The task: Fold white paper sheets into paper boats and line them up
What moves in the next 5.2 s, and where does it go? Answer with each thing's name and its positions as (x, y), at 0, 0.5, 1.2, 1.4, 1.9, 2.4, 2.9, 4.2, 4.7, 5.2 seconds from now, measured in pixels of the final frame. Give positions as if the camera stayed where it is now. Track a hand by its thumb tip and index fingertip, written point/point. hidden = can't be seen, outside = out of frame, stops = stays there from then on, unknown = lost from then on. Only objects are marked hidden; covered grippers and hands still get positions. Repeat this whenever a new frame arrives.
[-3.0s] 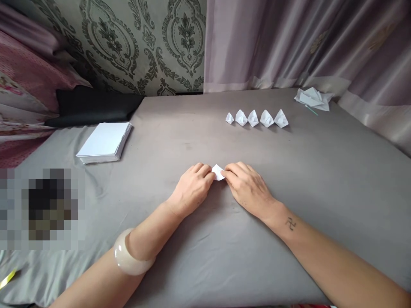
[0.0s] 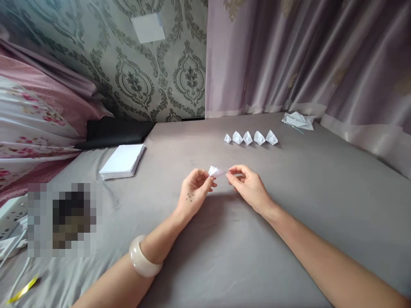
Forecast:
white folded paper boat: (218, 173) (220, 174) (218, 177) (218, 180) (226, 178) (225, 183) (226, 189) (224, 189) (221, 188) (219, 187)
left hand: (216, 178)/(211, 180) (217, 185)/(216, 184) (228, 184)/(222, 186) (230, 186)/(225, 188) (210, 170)/(218, 179) (224, 182)/(224, 189) (224, 186)/(223, 193) (224, 194)/(231, 189) (222, 188)/(223, 188) (219, 190)/(222, 190)
right hand: (226, 175)/(226, 175) (227, 174)/(223, 175) (224, 178)/(225, 179) (224, 179)/(224, 183) (232, 175)/(229, 180) (229, 181)/(227, 183) (227, 180)/(227, 191) (224, 184)/(225, 184) (226, 185)/(221, 184) (224, 185)/(223, 190)

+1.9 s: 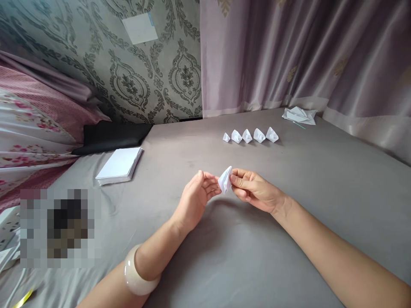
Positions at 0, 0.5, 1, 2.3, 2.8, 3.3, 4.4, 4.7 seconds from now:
white folded paper boat: (225, 181) (223, 186) (224, 192) (223, 191) (220, 190) (218, 190) (221, 191) (222, 191)
left hand: (207, 173)/(216, 182) (222, 185)/(222, 192) (222, 188)/(222, 196) (223, 197)/(230, 191) (221, 191)/(223, 190) (218, 192)/(221, 192) (219, 191)/(219, 189) (221, 191)/(222, 189)
right hand: (230, 177)/(228, 182) (227, 183)/(226, 185) (225, 183)/(226, 194) (224, 186)/(225, 186) (225, 187)/(221, 186) (223, 188)/(222, 192) (224, 189)/(222, 190) (226, 191)/(226, 190)

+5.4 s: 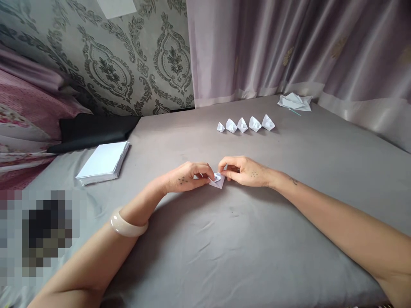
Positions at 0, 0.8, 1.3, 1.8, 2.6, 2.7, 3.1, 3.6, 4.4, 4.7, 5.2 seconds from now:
left hand: (210, 181)/(215, 183) (201, 185)/(209, 189) (217, 190)/(217, 189) (216, 188)/(216, 188) (215, 185)/(215, 192) (212, 190)/(214, 192) (215, 193)/(219, 191) (215, 189)/(217, 191) (212, 190)/(213, 193) (214, 185)/(214, 189) (213, 183)/(216, 186)
right hand: (223, 174)/(220, 176) (229, 180)/(226, 184) (224, 189)/(225, 190) (224, 189)/(223, 190) (222, 185)/(220, 187) (221, 184)/(221, 189) (221, 184)/(226, 189) (221, 185)/(230, 190) (217, 185)/(221, 191) (217, 176)/(219, 180) (223, 182)/(217, 185)

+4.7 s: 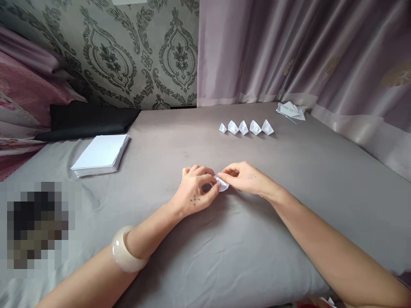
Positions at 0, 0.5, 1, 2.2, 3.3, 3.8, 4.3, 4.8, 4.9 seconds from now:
white folded paper boat: (221, 184) (221, 186) (220, 188) (224, 184) (224, 183) (224, 184) (222, 166) (220, 176) (220, 177)
left hand: (219, 182)/(217, 187) (217, 181)/(219, 184) (220, 183)/(219, 187) (216, 182)/(220, 185) (217, 181)/(219, 188) (219, 181)/(218, 188) (223, 168)/(221, 168) (218, 173)/(223, 176) (218, 174)/(221, 180)
right hand: (221, 175)/(222, 179) (226, 180)/(220, 183) (224, 182)/(219, 185) (243, 183)/(228, 183) (233, 184)/(230, 188) (227, 181)/(226, 185) (225, 170)/(223, 174) (224, 172)/(220, 172) (222, 172)/(218, 177)

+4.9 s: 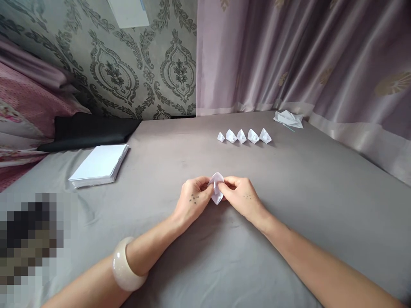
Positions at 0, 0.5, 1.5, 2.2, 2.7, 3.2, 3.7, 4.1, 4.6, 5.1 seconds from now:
white folded paper boat: (217, 188) (216, 189) (224, 186) (228, 187) (223, 182) (220, 178) (219, 183) (213, 186) stops
left hand: (214, 185)/(218, 191) (212, 186)/(209, 195) (217, 180)/(219, 186) (218, 179)/(220, 188) (213, 175)/(217, 180) (212, 176)/(215, 180) (216, 186)/(216, 187) (208, 185)/(209, 184) (209, 182)/(208, 186) (210, 191)/(217, 190)
right hand: (219, 183)/(214, 188) (216, 184)/(218, 196) (222, 183)/(222, 189) (223, 180)/(221, 185) (223, 186)/(221, 187) (226, 186)/(224, 193) (221, 189)/(222, 198) (214, 198)/(214, 196) (215, 202)/(213, 208) (218, 197)/(214, 202)

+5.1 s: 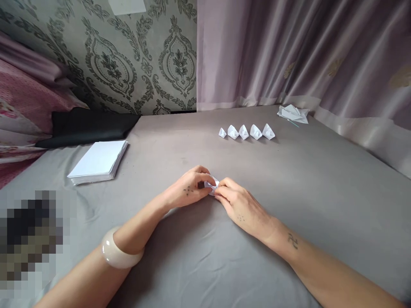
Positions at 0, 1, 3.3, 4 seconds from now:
white folded paper boat: (213, 187) (213, 187) (214, 132) (214, 132)
left hand: (211, 188)/(218, 188) (214, 179)/(213, 184) (107, 169)/(98, 171) (105, 164)/(94, 165)
right hand: (219, 195)/(215, 200) (222, 192)/(218, 201) (216, 188)/(209, 190) (217, 189)/(209, 191)

